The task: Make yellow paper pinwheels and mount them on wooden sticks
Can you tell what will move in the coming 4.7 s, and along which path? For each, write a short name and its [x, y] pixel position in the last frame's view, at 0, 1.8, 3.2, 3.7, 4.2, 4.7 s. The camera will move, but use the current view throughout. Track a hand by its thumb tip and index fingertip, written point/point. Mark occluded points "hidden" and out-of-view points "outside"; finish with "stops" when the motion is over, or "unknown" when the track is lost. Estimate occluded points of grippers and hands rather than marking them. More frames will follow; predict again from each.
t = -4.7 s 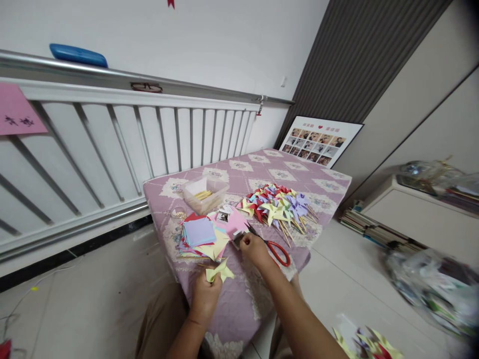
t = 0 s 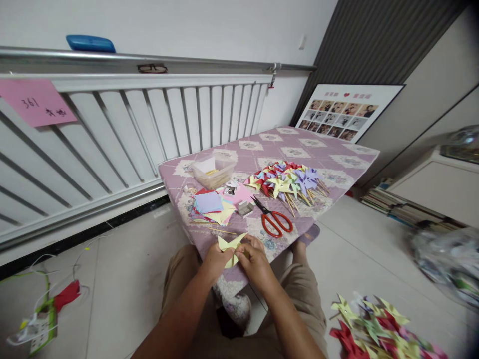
yellow paper pinwheel: [231, 248] [239, 250] [237, 252] [238, 245] [229, 231] [224, 226]
small metal thumbtack: hidden hidden hidden [238, 245] [230, 231] [225, 227]
right hand: [238, 252]/[236, 256] [285, 227]/[287, 228] [239, 251]/[241, 254] [248, 237]/[247, 248] [247, 235]/[248, 248] [241, 235]/[245, 244]

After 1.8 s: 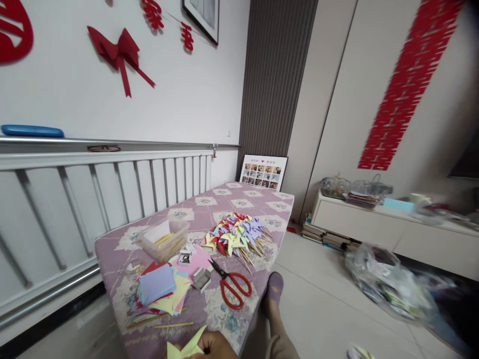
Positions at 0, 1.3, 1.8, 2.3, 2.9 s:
yellow paper pinwheel: [186, 350] [188, 351] [188, 338] [178, 319] [172, 312]
small metal thumbtack: hidden hidden [188, 338] [179, 319] [172, 313]
right hand: [232, 293]/[235, 293] [188, 350]/[192, 355] [198, 322]/[199, 339] [197, 318]/[201, 338] [191, 321]/[197, 333]

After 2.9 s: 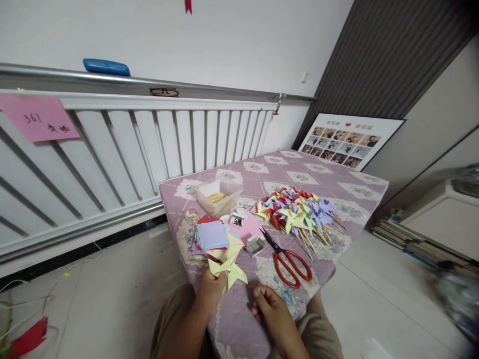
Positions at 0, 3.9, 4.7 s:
yellow paper pinwheel: [228, 269] hidden [305, 316]
thin wooden stick: hidden [290, 278] [307, 315]
right hand: [251, 288]/[254, 298] [301, 276]/[299, 293] [340, 331]/[340, 358]

